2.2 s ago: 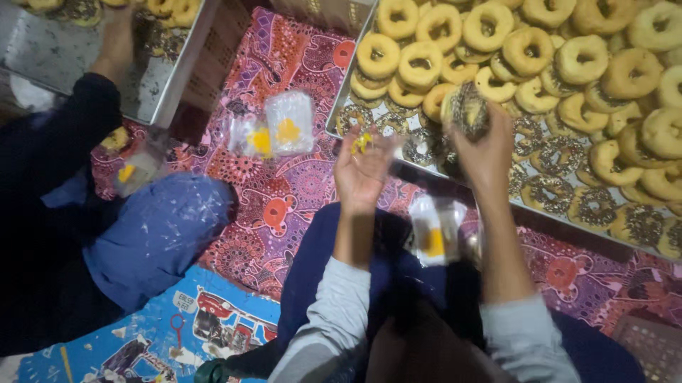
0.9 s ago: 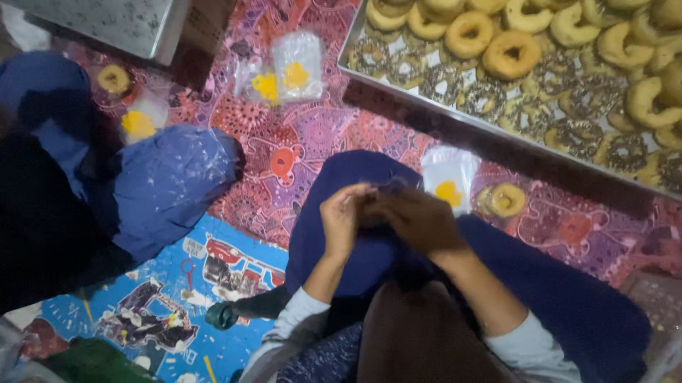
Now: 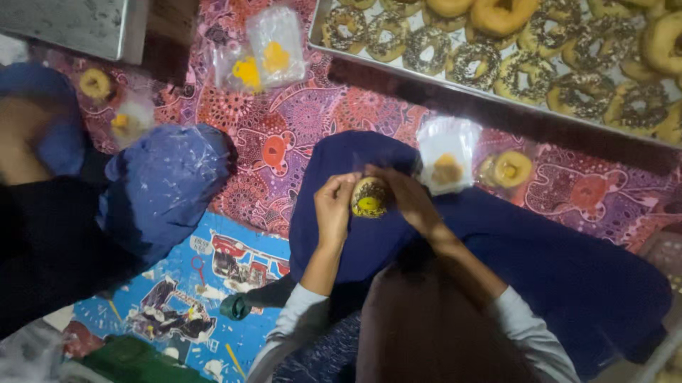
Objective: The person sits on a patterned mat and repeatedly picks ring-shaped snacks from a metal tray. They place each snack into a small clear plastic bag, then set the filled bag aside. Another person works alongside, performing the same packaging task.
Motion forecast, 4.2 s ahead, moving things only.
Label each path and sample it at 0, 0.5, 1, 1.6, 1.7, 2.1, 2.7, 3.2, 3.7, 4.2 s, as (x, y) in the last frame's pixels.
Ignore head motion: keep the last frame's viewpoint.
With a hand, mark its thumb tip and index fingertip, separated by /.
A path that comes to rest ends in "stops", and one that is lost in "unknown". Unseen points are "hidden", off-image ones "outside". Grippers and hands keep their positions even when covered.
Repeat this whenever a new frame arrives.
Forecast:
chocolate sprinkle donut: (369, 198) (401, 160) (429, 132) (381, 173) (373, 184) (347, 195) (388, 180) (480, 171) (460, 176) (449, 189)
clear plastic bag with yellow logo: (369, 198) (401, 161) (429, 133) (382, 170) (373, 179) (347, 195) (388, 180) (480, 171) (460, 174) (450, 185)
left hand: (347, 177)/(355, 175) (374, 172)/(372, 182) (409, 129)/(397, 115) (369, 156)/(372, 154) (357, 163)/(360, 164) (329, 187)/(328, 203) (367, 178)/(363, 191) (466, 164)/(460, 167) (455, 161)/(445, 170) (451, 164)/(439, 174)
right hand: (388, 177)/(371, 169) (421, 177)/(421, 179) (452, 162)/(451, 158) (396, 166)/(390, 156) (388, 167)/(381, 162) (373, 187)/(370, 188) (475, 162)/(469, 158) (496, 164)/(490, 155) (474, 170)/(473, 166) (474, 169)/(468, 164)

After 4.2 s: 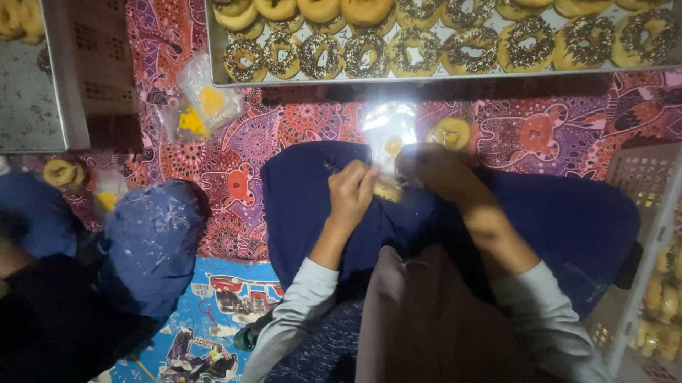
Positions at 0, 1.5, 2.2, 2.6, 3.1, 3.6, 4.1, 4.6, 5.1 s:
chocolate sprinkle donut: (387, 188) (448, 128) outside hidden hidden hidden hidden hidden hidden
clear plastic bag with yellow logo: (387, 185) (448, 128) outside hidden hidden hidden hidden hidden hidden
donut in a sealed clear wrapper: (451, 134) (450, 117) outside hidden hidden hidden hidden hidden hidden
golden-brown sprinkle donut: (368, 7) (368, 7) (368, 7) (368, 7) (368, 7) (368, 7) (356, 9) (320, 128) (324, 107)
clear plastic bag with yellow logo: hidden hidden (397, 142) (394, 145) (388, 145) (374, 135) (298, 106) (291, 110) (321, 107)
left hand: (377, 166)/(369, 178) (431, 131)/(428, 117) (437, 157)/(433, 145) (377, 132)/(377, 124) (359, 136)/(340, 129) (390, 141)/(395, 131) (278, 105)/(281, 102) (257, 103)/(279, 82) (342, 138)/(330, 109)
right hand: (416, 160)/(412, 156) (446, 124)/(450, 126) (644, 194)/(656, 191) (667, 206)/outside (417, 130)/(418, 127) (395, 148)/(391, 137) (350, 35)/(365, 6) (328, 150)/(340, 107) (349, 137)/(340, 99)

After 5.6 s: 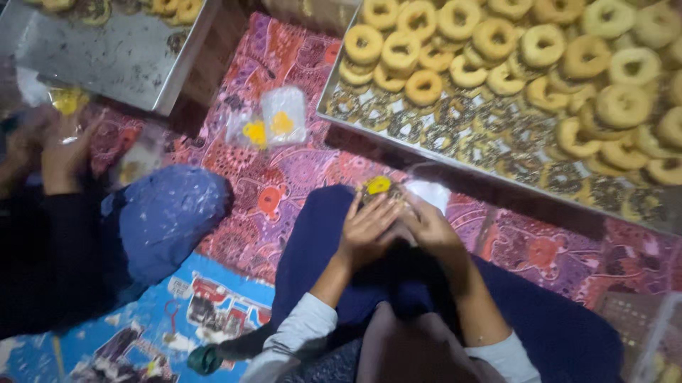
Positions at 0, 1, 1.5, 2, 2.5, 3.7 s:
golden-brown sprinkle donut: (380, 198) (349, 252) (354, 262) (381, 225) hidden (485, 229)
clear plastic bag with yellow logo: (380, 194) (351, 243) (354, 254) (381, 226) hidden (485, 229)
clear plastic bag with yellow logo: hidden (431, 217) (431, 217) (431, 217) (430, 204) (467, 150)
left hand: (399, 227)/(395, 213) (335, 237)/(340, 230) (333, 235)/(342, 233) (373, 234)/(373, 236) (437, 202)/(437, 190) (433, 133)/(458, 135)
right hand: (400, 209)/(398, 184) (376, 240)/(372, 227) (372, 236)/(360, 233) (405, 231)/(404, 227) (461, 206)/(469, 197) (621, 117)/(680, 95)

